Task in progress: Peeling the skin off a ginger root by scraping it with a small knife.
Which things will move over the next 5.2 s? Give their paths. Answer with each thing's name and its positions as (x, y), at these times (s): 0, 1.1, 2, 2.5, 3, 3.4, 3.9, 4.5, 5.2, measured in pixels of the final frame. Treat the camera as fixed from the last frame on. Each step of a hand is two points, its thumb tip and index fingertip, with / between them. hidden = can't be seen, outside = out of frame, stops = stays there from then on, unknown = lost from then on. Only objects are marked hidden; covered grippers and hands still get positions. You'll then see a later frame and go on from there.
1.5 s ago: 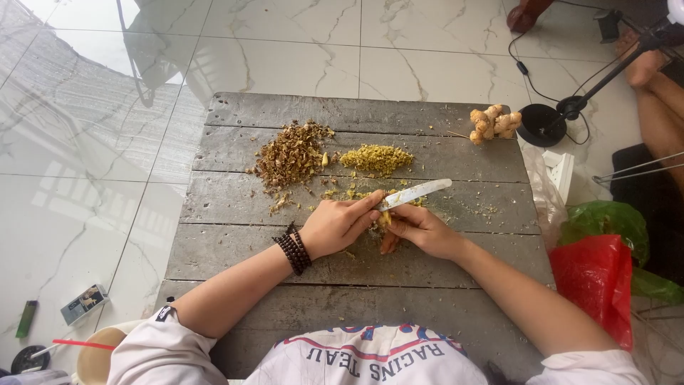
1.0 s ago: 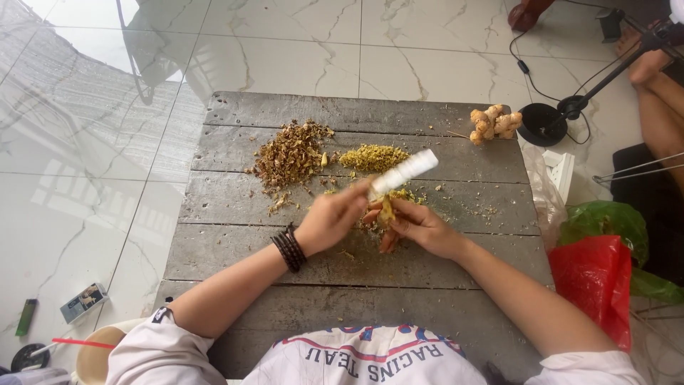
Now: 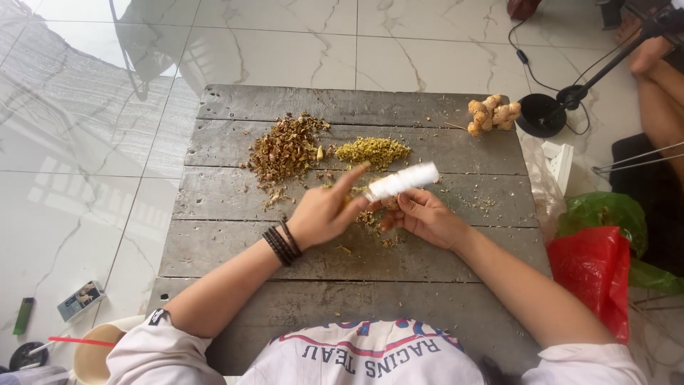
small knife with yellow handle: (390, 185) (403, 214) (403, 212) (402, 216) (401, 205) (400, 209) stops
left hand: (365, 199)/(367, 167) (374, 222)/(379, 175) (378, 221)/(390, 185) (374, 221)/(389, 188) (371, 214)/(386, 184) (371, 218)/(383, 186) (376, 222)/(388, 187) (375, 220)/(389, 187) (376, 218)/(383, 175)
right hand: (400, 197)/(381, 199) (387, 228)/(381, 185) (386, 226)/(386, 188) (384, 229)/(383, 191) (382, 232)/(385, 194) (384, 231)/(379, 195) (387, 224)/(379, 185) (385, 220)/(371, 190) (387, 221)/(379, 190)

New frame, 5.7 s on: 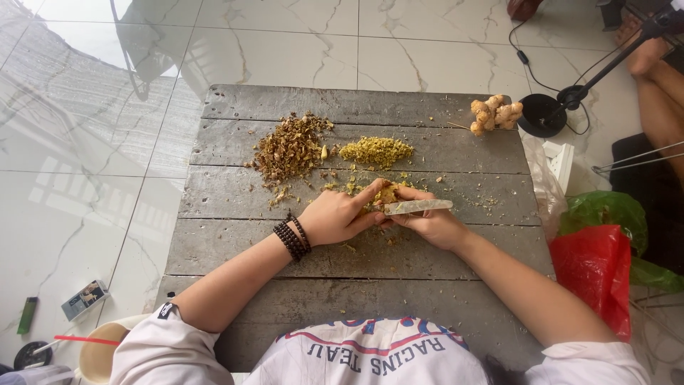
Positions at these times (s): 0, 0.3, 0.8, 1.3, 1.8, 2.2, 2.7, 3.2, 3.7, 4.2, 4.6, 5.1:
small knife with yellow handle: (403, 207) (401, 210) (402, 214) (402, 215) (401, 203) (399, 194) (400, 211) (401, 212) (336, 140) (400, 209) (400, 201) (400, 211)
left hand: (379, 215)/(383, 181) (378, 215)/(382, 180) (378, 217)/(382, 179) (379, 216)/(385, 181) (374, 210)/(383, 180) (371, 207)/(382, 178) (377, 216)/(383, 183) (376, 215)/(387, 184) (335, 165)/(329, 138) (377, 215)/(380, 172) stops
right hand: (390, 217)/(381, 194) (388, 217)/(378, 198) (386, 219)/(376, 199) (387, 218)/(378, 200) (384, 218)/(377, 201) (382, 221)/(377, 210) (382, 220)/(376, 197) (384, 220)/(376, 192) (398, 205)/(387, 172) (398, 211)/(386, 178) (394, 213)/(386, 180) (394, 217)/(384, 180)

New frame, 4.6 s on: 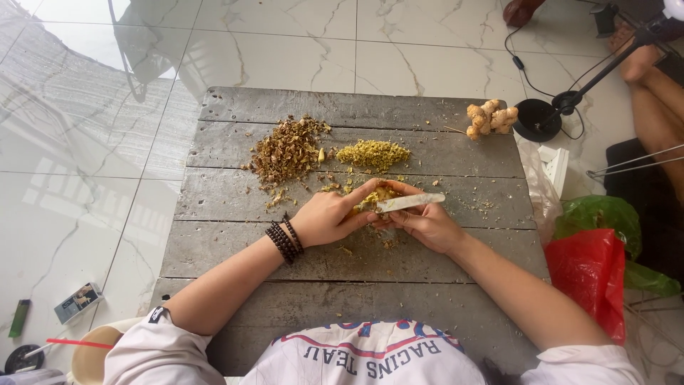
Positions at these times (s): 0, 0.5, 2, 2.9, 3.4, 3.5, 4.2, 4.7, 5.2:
partly peeled ginger piece: (385, 196) (384, 200) (383, 210) (388, 193) (385, 200) stops

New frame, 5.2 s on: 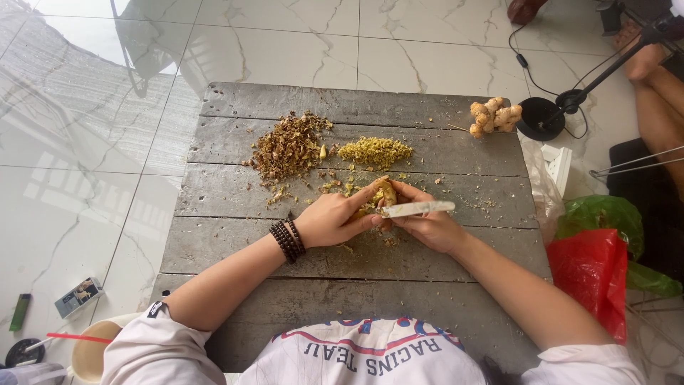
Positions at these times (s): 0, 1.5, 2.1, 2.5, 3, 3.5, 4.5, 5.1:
small knife with yellow handle: (403, 210) (404, 207) (402, 195) (332, 126) (400, 201) (404, 209) (404, 208) (401, 193)
left hand: (378, 217)/(382, 182) (379, 217)/(373, 206) (378, 212)/(381, 189) (323, 163)/(322, 144) (372, 212)/(377, 170) (378, 217)/(381, 176) (378, 216)/(379, 179) (373, 207)/(379, 180)
right hand: (392, 218)/(383, 182) (397, 206)/(381, 195) (393, 209)/(383, 203) (398, 201)/(383, 189) (406, 205)/(385, 192) (406, 209)/(382, 192) (399, 211)/(380, 190) (396, 212)/(379, 213)

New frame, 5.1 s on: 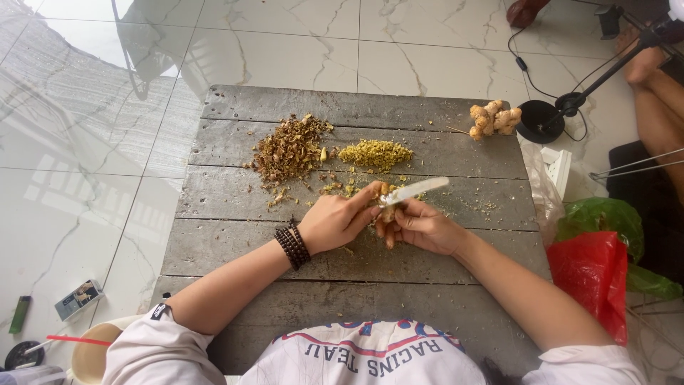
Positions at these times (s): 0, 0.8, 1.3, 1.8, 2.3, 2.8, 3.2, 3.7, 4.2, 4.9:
small knife with yellow handle: (401, 195) (402, 210) (401, 195) (381, 159) (399, 181) (401, 190) (400, 187) (380, 157) (362, 149) (406, 204)
partly peeled ginger piece: (387, 212) (387, 202) (389, 214) (388, 208) (386, 209) (386, 211) (387, 213) (386, 207) (390, 204) (391, 197)
left hand: (373, 209)/(379, 182) (378, 216)/(382, 184) (374, 211)/(379, 173) (359, 187)/(354, 151) (371, 204)/(378, 176) (372, 205)/(381, 170) (371, 204)/(380, 172) (354, 187)/(360, 162) (352, 182)/(354, 165) (374, 214)/(377, 167)
right hand: (396, 214)/(379, 215) (401, 211)/(377, 201) (399, 213)/(382, 211) (397, 206)/(379, 204) (394, 211)/(379, 206) (393, 210)/(379, 208) (394, 210)/(377, 206) (394, 208)/(379, 207) (401, 201)/(374, 195) (402, 205)/(378, 200)

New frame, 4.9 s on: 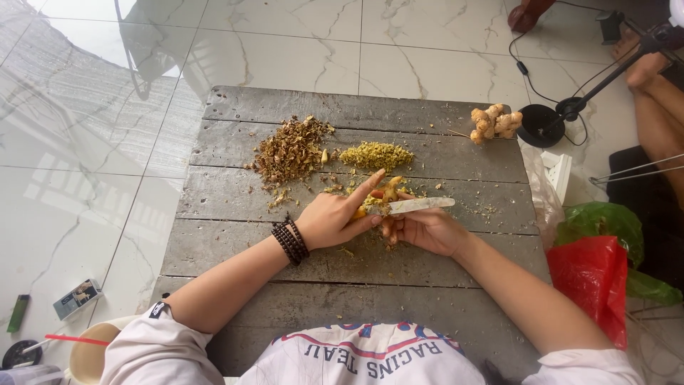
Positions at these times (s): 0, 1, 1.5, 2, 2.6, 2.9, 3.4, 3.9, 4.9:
small knife with yellow handle: (406, 206) (404, 202) (404, 205) (405, 209) (406, 208) (403, 197) (403, 196) (332, 124) (403, 214)
left hand: (375, 216)/(378, 169) (373, 213)/(383, 178) (376, 216)/(389, 185) (376, 218)/(389, 186) (374, 217)/(390, 186) (373, 212)/(388, 187) (372, 211)/(385, 187) (320, 162)/(310, 129) (376, 225)/(385, 180)
right hand: (402, 208)/(378, 202) (399, 209)/(385, 211) (399, 211)/(387, 209) (400, 213)/(390, 213) (400, 212)/(389, 213) (398, 210)/(383, 217) (398, 209)/(385, 214) (398, 208)/(386, 207) (403, 207)/(382, 189)

